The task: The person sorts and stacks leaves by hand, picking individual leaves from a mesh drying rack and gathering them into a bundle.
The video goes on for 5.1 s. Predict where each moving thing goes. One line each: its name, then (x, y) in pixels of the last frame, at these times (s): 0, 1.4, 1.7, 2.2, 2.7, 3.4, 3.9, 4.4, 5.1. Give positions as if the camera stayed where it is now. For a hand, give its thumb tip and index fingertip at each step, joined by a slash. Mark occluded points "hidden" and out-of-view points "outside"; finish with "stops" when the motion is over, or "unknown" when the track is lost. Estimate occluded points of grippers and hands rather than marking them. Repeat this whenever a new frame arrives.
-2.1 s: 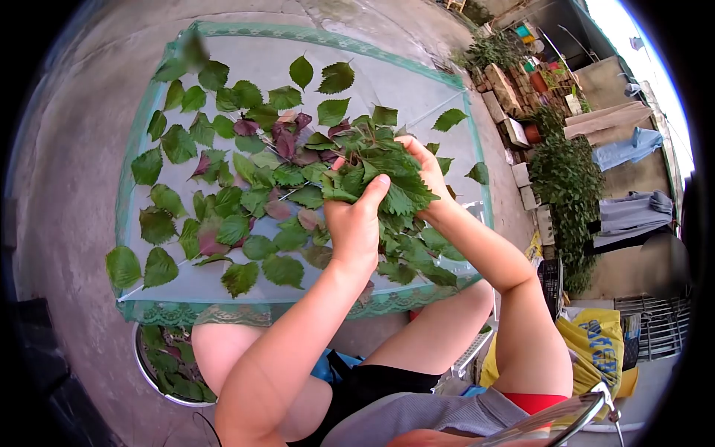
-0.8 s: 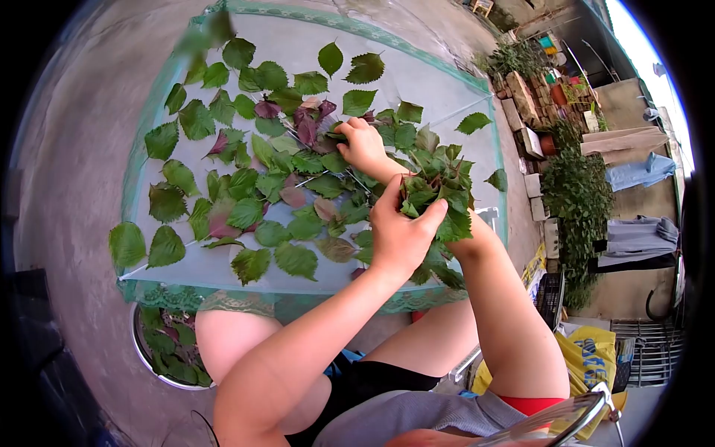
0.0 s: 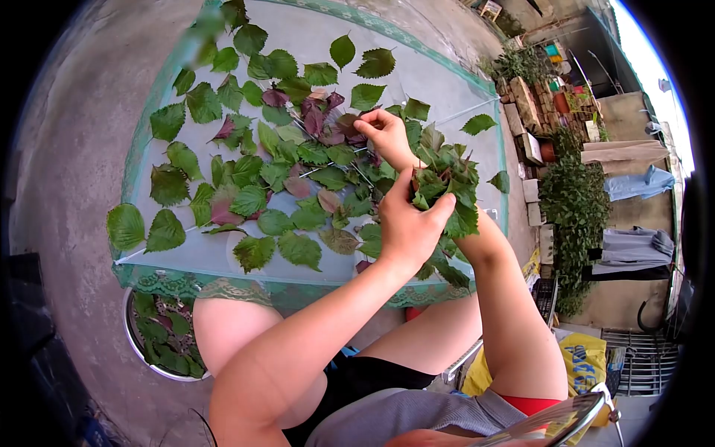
bundle of green leaves: (447, 188) (400, 176) (403, 178) (411, 180) (443, 192) (438, 185) (443, 186) stops
dark green leaf with purple underside: (351, 124) (498, 183) (498, 186) (501, 185) hidden hidden hidden hidden hidden
broad green leaf: hidden hidden hidden hidden hidden (361, 114) (370, 124) (366, 129) (369, 134)
left hand: (449, 195)/(439, 178) (390, 164)/(403, 158) (401, 166)/(399, 154) (419, 166)/(412, 155) (450, 196)/(436, 187) (444, 188)/(431, 180) (448, 189)/(436, 185) stops
right hand: (356, 126)/(360, 122) (431, 183)/(433, 169) (428, 176)/(433, 166) (435, 157)/(442, 148) (389, 128)/(389, 124) (374, 121)/(371, 110) (377, 130)/(381, 113) (381, 139)/(375, 113) (383, 143)/(374, 119)

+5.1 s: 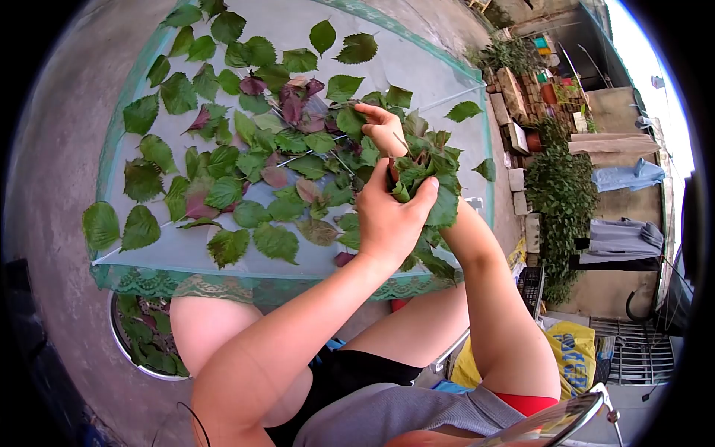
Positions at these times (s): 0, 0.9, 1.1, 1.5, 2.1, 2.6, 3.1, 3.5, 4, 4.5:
broad green leaf: (349, 121) (318, 103) stops
right hand: (363, 130)/(355, 106) (326, 109)/(329, 93) (306, 131)/(307, 117) (313, 130)/(311, 123) (341, 111)/(333, 104) (338, 112)/(332, 116) (342, 112)/(339, 112) (339, 123)/(332, 121) (336, 131)/(328, 110) (341, 126)/(331, 115)

